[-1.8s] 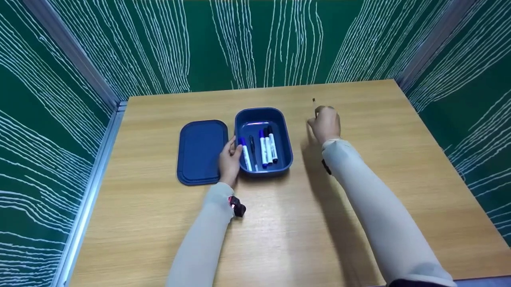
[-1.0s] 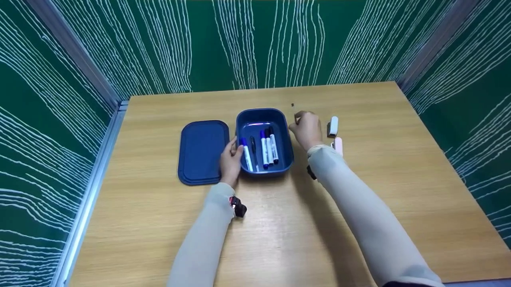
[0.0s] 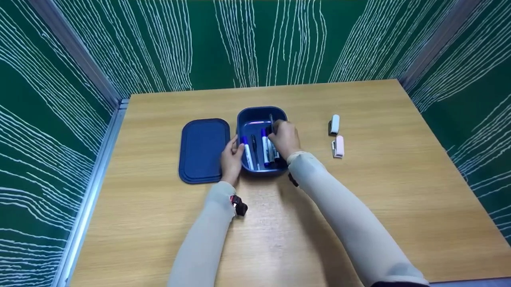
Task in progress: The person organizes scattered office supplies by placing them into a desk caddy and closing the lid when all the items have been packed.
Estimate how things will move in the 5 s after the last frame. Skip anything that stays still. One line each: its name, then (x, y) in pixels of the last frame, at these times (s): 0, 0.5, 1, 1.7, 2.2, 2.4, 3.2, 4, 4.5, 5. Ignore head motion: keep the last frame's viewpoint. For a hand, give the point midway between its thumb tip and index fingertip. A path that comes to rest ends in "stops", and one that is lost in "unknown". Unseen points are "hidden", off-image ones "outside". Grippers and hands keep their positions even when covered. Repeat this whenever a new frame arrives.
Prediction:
thin black pen: (273, 128) hidden hidden hidden (275, 151) stops
right hand: (283, 131) (281, 142) (281, 143) (284, 136) (303, 122) (320, 122) (348, 133) (348, 138) stops

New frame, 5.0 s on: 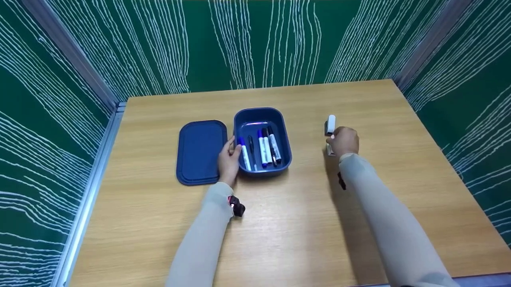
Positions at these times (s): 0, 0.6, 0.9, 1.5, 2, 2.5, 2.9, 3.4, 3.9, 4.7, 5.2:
small pink stapler: (331, 147) (326, 139) (321, 131) (305, 127) (287, 129) (282, 134) (281, 141) stops
right hand: (341, 136) (336, 128) (331, 121) (315, 117) (295, 119) (290, 124) (288, 132) (289, 138) (292, 128) (341, 119) (342, 123)

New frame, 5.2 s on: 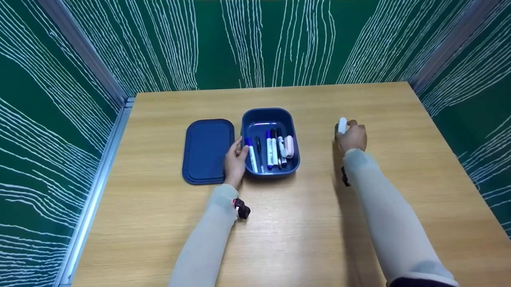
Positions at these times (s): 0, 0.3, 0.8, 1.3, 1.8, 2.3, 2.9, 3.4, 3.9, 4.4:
small pale blue stapler: (342, 127) (341, 126) (341, 126) (339, 120) (332, 109) (311, 109) (293, 112) (288, 117) (285, 123) (283, 127)
right hand: (353, 126) (351, 126) (351, 126) (348, 121) (342, 111) (321, 111) (303, 114) (299, 119) (296, 122) (293, 128)

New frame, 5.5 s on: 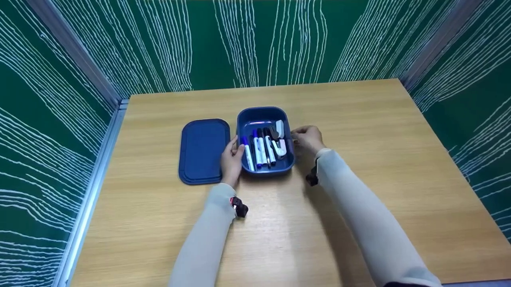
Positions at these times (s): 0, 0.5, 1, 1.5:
left hand: (250, 138) (249, 138) (217, 138) (192, 167)

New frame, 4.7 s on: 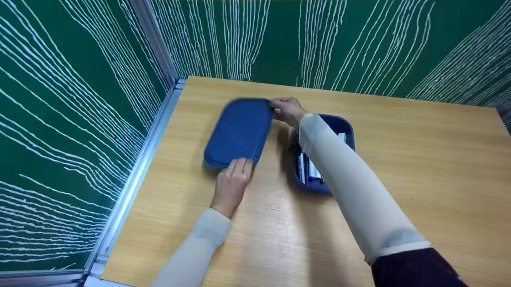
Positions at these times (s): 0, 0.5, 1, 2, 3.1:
blue plastic lid: (240, 133) (263, 133) (267, 118) (306, 138) (324, 152)
left hand: (255, 160) (282, 163) (263, 154) (292, 158) (311, 172)

